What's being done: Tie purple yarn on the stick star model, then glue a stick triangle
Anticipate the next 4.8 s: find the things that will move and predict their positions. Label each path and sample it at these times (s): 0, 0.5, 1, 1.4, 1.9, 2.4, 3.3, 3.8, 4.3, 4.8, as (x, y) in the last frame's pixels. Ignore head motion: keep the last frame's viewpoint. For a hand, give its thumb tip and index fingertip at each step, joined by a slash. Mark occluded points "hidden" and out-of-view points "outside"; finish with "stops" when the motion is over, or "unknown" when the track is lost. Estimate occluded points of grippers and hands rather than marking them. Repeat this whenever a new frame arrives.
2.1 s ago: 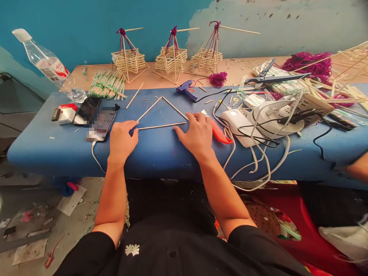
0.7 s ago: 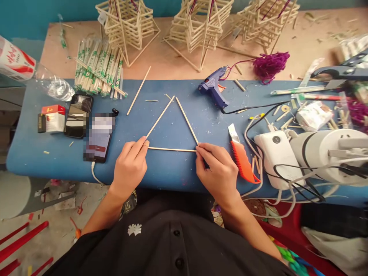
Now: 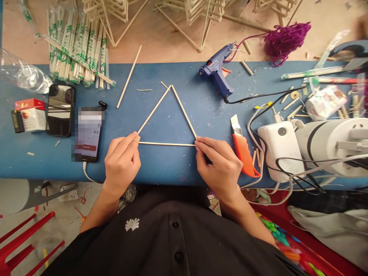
left hand: (134, 145)/(145, 137) (131, 146)/(131, 135) (130, 144)/(131, 133) (129, 143)/(128, 131) (130, 143)/(130, 132) (131, 143)/(132, 138) (131, 143)/(133, 140) (131, 143)/(133, 139) (131, 143)/(133, 141) (130, 147)/(130, 140)
right hand: (200, 148)/(191, 143) (205, 149)/(200, 143) (205, 147)/(200, 144) (208, 147)/(200, 144) (207, 147)/(201, 144) (204, 148)/(201, 143) (203, 150)/(196, 147) (205, 149)/(202, 147) (204, 149)/(201, 147) (206, 167)/(206, 159)

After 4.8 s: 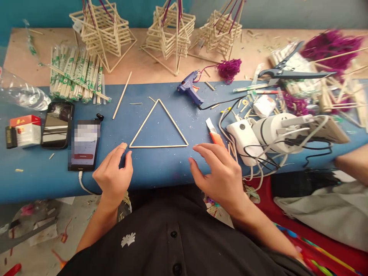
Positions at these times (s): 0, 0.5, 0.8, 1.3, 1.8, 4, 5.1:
blue hot glue gun: (189, 86) (189, 83) (190, 82) (254, 124) (229, 156) (271, 162) (266, 167)
small purple yarn bundle: (229, 70) (229, 70) (229, 70) (216, 75) (214, 82) (212, 80) (212, 80)
left hand: (127, 151)/(127, 144) (142, 162)/(140, 156) (141, 165)/(140, 160) (177, 172)/(172, 145) (191, 170)/(188, 135) unknown
right hand: (193, 158)/(192, 149) (189, 96)/(196, 85) (193, 94)/(199, 93) (236, 134)/(231, 130) (223, 165)/(221, 160) (253, 173)/(248, 164) (252, 177)/(243, 167)

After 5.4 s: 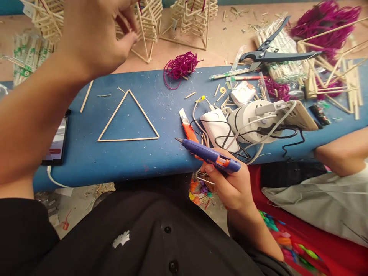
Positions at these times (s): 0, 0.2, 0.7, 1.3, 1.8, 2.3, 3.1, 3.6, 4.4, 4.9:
blue hot glue gun: (210, 156) (202, 153) (185, 152) (187, 152) stops
left hand: (143, 33)/(134, 27) (142, 118)/(147, 95) (153, 155)/(155, 126) (156, 156)/(157, 127) stops
right hand: (203, 165)/(199, 159) (195, 162)/(193, 160) (182, 159)/(181, 157) stops

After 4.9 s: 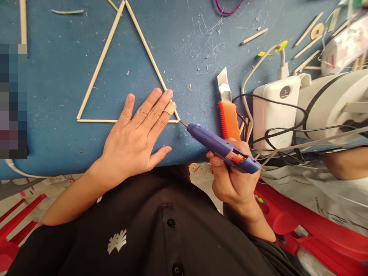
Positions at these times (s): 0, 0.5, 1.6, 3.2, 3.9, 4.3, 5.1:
blue hot glue gun: (223, 148) (223, 148) (222, 150) hidden (256, 144) hidden hidden
orange utility knife: (228, 115) (228, 115) (228, 115) (228, 115) (228, 115) (228, 115) (220, 113)
left hand: (168, 144)/(179, 101) (170, 144)/(179, 100) (169, 144)/(180, 100) (134, 139)/(125, 116) (74, 124)/(56, 106) (73, 124)/(51, 104) (231, 131)/(221, 131)

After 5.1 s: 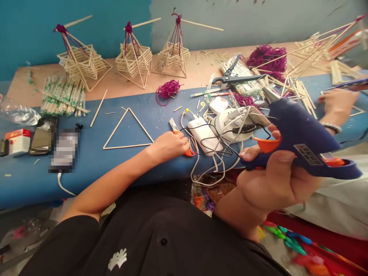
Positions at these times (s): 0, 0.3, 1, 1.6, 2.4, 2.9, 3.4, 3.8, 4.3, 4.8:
blue hot glue gun: (305, 142) (301, 148) (214, 150) (142, 96) (151, 104) stops
orange utility knife: (182, 140) (184, 143) (195, 79) stops
left hand: (182, 143)/(181, 146) (183, 137)/(187, 137) (162, 64)/(159, 63) (115, 150)/(108, 136) (120, 151)/(104, 131) stops
right hand: (282, 150)/(280, 151) (277, 153)/(280, 147) (200, 159)/(198, 150) (137, 100)/(144, 105) (148, 105)/(153, 112) unknown

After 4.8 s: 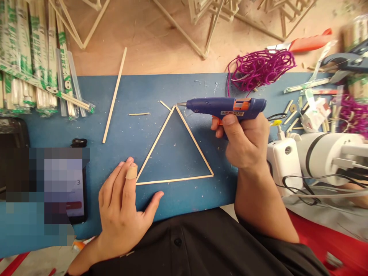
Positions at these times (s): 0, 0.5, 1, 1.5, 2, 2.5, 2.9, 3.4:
blue hot glue gun: (225, 107) (226, 108) (226, 108) (222, 112) (220, 112) (264, 123) (274, 138) (283, 161)
left hand: (156, 186)/(133, 163) (155, 186)/(133, 162) (156, 186)/(133, 163) (156, 186)/(133, 163) (152, 186)/(130, 167) (132, 189)/(119, 176) (131, 187)/(115, 172) (132, 191)/(117, 179)
right hand: (224, 114)/(214, 124) (225, 115)/(215, 123) (224, 117)/(214, 123) (220, 120)/(212, 125) (221, 119)/(211, 125) (266, 131)/(247, 122) (277, 148)/(249, 141) (288, 177)/(256, 157)

